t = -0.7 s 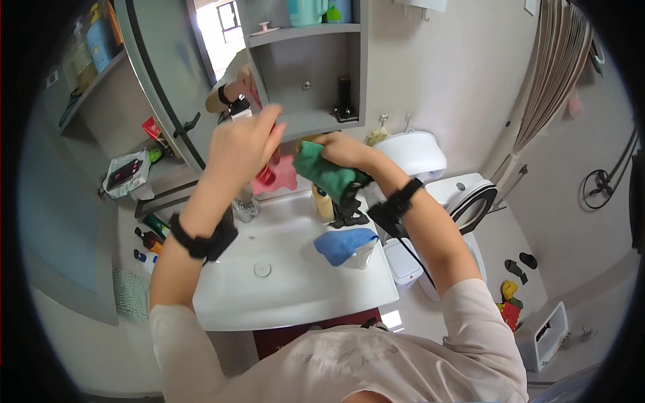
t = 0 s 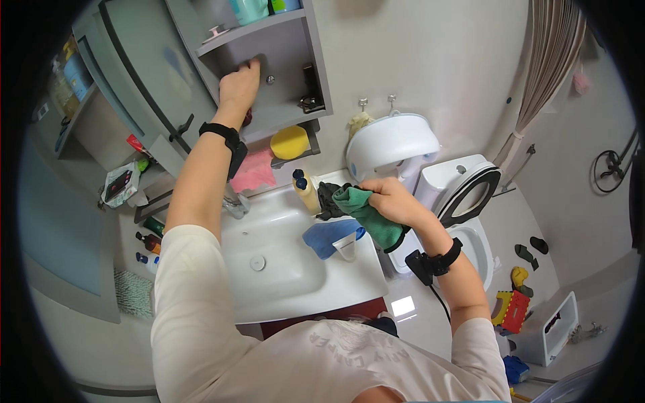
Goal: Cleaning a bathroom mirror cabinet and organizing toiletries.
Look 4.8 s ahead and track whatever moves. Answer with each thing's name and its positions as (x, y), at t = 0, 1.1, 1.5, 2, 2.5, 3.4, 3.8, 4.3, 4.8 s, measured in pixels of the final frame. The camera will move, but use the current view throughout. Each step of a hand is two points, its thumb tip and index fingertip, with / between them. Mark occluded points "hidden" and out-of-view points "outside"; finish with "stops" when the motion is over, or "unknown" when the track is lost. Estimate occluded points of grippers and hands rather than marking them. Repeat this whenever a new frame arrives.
red spray can: (247, 115) (256, 111) (257, 113) (223, 96) (220, 117) stops
green cleaning cloth: (371, 217) (363, 230) (363, 230) (354, 233) (357, 236) (392, 249) (377, 268) (370, 265) (370, 265)
white tube with blue end: (348, 245) (348, 245) (348, 245) (348, 245) (348, 245) (346, 245) (290, 147) (279, 79) (285, 77)
left hand: (250, 76)/(250, 67) (247, 79)/(244, 66) (255, 82)/(250, 73) (254, 122)/(250, 115) (250, 117)/(250, 114) (344, 241)/(340, 230) (273, 127)/(271, 125) (266, 43)/(262, 46) (281, 42)/(271, 42)
right hand: (373, 200)/(356, 195) (361, 212)/(343, 207) (361, 211)/(344, 207) (354, 215)/(335, 212) (355, 217)/(337, 213) (396, 235)/(388, 231) (376, 257)/(371, 248) (369, 255)/(364, 247) (369, 254)/(363, 247)

